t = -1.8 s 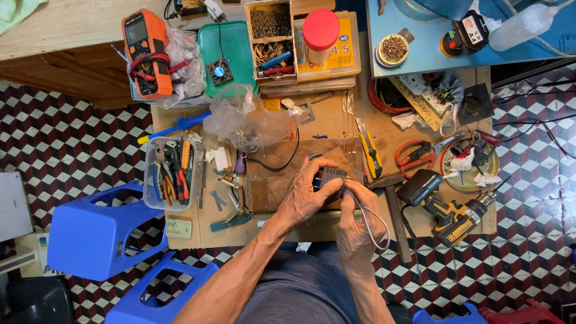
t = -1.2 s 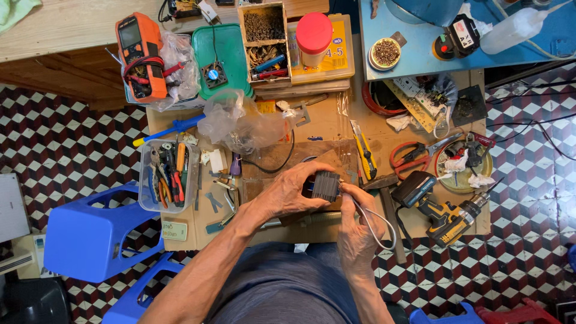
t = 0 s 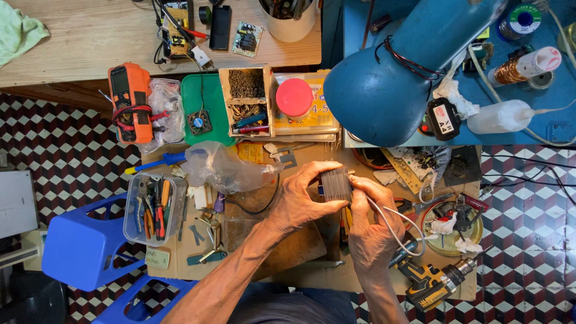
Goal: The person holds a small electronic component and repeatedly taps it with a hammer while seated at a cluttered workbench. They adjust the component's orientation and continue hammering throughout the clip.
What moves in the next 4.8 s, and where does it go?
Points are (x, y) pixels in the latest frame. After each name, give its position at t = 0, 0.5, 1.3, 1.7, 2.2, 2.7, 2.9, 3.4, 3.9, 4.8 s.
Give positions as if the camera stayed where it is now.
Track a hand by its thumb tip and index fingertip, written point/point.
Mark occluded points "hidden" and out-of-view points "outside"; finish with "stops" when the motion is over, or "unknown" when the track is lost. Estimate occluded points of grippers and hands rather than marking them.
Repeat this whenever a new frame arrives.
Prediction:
small laminated transformer: (335, 184) (336, 183) (336, 186) (335, 185) (334, 187) (335, 190) (336, 188) (336, 188) (328, 197) (291, 240)
looped white wire tool: (393, 225) (394, 224) (391, 227) (390, 228) (372, 240) (391, 241) (388, 243) (400, 230) (377, 244) (326, 283)
left hand: (343, 204)/(339, 165) (344, 201)/(339, 164) (344, 202)/(338, 166) (344, 202)/(336, 166) (344, 204)/(332, 167) (347, 206)/(334, 168) (349, 207)/(334, 167) (347, 205)/(334, 165) (339, 211)/(327, 176) (302, 257)/(290, 225)
right hand: (358, 192)/(356, 181) (357, 192)/(356, 181) (356, 194)/(355, 182) (353, 195)/(354, 183) (346, 200)/(347, 185) (351, 198)/(357, 186) (348, 197)/(353, 188) (355, 193)/(360, 187) (340, 200)/(345, 193) (297, 247)/(299, 244)

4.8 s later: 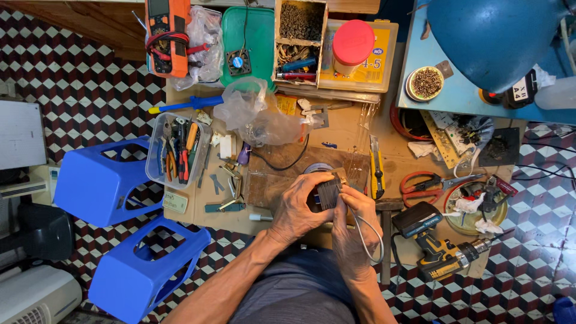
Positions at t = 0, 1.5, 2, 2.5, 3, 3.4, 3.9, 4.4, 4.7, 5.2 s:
looped white wire tool: (368, 234) (366, 233) (369, 233) (367, 235) (367, 235) (368, 236) (356, 240) (361, 239) (362, 239) (377, 250)
left hand: (338, 211)/(330, 177) (337, 206)/(329, 173) (338, 206)/(329, 173) (338, 208)/(329, 174) (338, 207)/(328, 174) (332, 191)/(328, 176) (334, 188)/(329, 173) (335, 189)/(330, 173) (334, 189)/(329, 170) (333, 190)/(326, 163)
right hand: (339, 198)/(344, 194) (340, 199)/(345, 192) (340, 197)/(345, 192) (339, 199)/(344, 193) (338, 200)/(343, 192) (339, 198)/(344, 194) (339, 201)/(342, 195) (339, 201)/(342, 195) (340, 202)/(344, 195) (351, 210)/(356, 202)

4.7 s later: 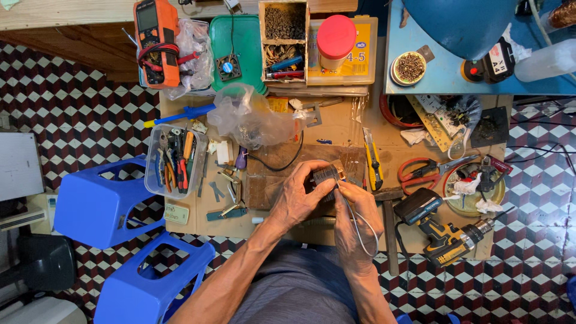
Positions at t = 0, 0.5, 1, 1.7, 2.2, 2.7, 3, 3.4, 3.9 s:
looped white wire tool: (363, 228) (379, 237) (391, 203) (372, 189) (373, 186) (373, 184) (373, 183) (377, 190) (377, 199)
left hand: (331, 183)/(324, 166) (330, 185)/(322, 161) (328, 190)/(320, 164) (329, 192)/(327, 160) (330, 191)/(329, 160) (329, 190)/(329, 158) (330, 190)/(328, 158) (333, 198)/(332, 160) (341, 204)/(327, 157)
right hand: (338, 195)/(341, 187) (349, 201)/(353, 193) (362, 208)/(353, 206) (350, 195)/(337, 200) (345, 192)/(335, 196) (345, 192)/(335, 194) (346, 191)/(336, 194) (351, 198)/(341, 200) (356, 208)/(342, 209)

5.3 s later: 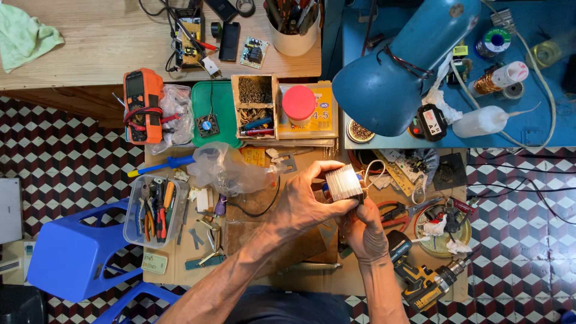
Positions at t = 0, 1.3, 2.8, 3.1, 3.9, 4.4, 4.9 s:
small laminated transformer: (342, 184) (330, 173) (297, 239) (296, 241) (298, 228) (301, 226) (303, 226)
looped white wire tool: (372, 172) (366, 168) (339, 229) (375, 254) (339, 266) (341, 268) (345, 268)
left hand: (353, 205)/(342, 165) (336, 186)/(328, 153) (266, 225)/(261, 235) (303, 254)/(293, 221) (308, 242)/(300, 211) (305, 243)/(304, 209) (305, 244)/(306, 209)
right hand: (364, 209)/(347, 191) (347, 184)/(336, 169) (300, 249)/(313, 229) (337, 254)/(332, 240) (309, 237)/(313, 231) (313, 233)/(319, 232) (314, 235)/(319, 233)

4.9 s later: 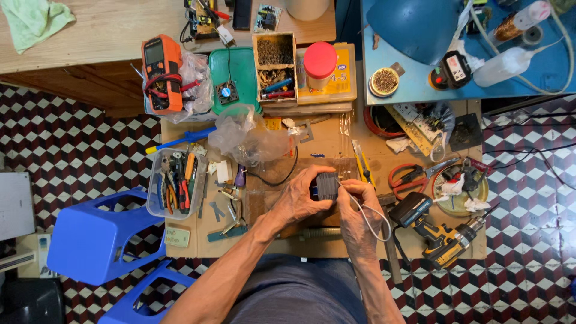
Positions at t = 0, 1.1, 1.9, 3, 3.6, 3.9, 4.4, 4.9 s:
small laminated transformer: (326, 186) (341, 193) stops
looped white wire tool: (373, 219) (427, 93) (438, 93) (432, 77) (445, 79) (450, 80) (455, 84) (443, 126)
blue desk lamp: (412, 25) (412, 25) (412, 25) (463, 35) (452, 50) (449, 59) (427, 88) (422, 52)
small round tin of metal bits: (384, 82) (393, 91) hidden (441, 75) (460, 77) (463, 79) (469, 81) (483, 77)
left hand: (330, 203)/(328, 170) (399, 103)/(393, 65) (405, 69)/(401, 48) (521, 1)/outside (517, 12)/outside (518, 25)/outside (503, 47)/outside (542, 4)/outside
right hand: (341, 191)/(345, 189) (416, 83)/(418, 86) (428, 86)/(437, 78) (422, 84)/(446, 71) (436, 91)/(455, 74) (438, 93)/(461, 76) (444, 94)/(467, 79) (452, 94)/(495, 65)

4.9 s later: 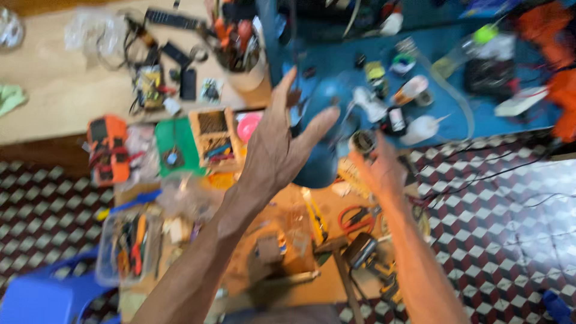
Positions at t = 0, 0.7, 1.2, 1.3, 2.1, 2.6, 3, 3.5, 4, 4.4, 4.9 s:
looped white wire tool: (350, 182) (343, 243) (315, 241) (313, 246) (302, 265) (295, 270) (286, 276) (300, 268) (302, 271) (305, 272) (307, 275)
small round tin of metal bits: (363, 142) (346, 139) hidden hidden hidden hidden hidden hidden hidden hidden hidden
left hand: (338, 110)/(295, 60) (282, 249)/(269, 219) (282, 251)/(271, 224) (283, 250)/(271, 224) stops
right hand: (352, 155)/(379, 129) (343, 238)/(332, 243) (287, 237)/(290, 231) (286, 240)/(289, 234) (278, 243)/(282, 242) (276, 246)/(277, 242) (273, 248)/(273, 245) (277, 245)/(279, 242) (280, 247)/(282, 247) (281, 248)/(283, 249) (283, 250)/(285, 252)

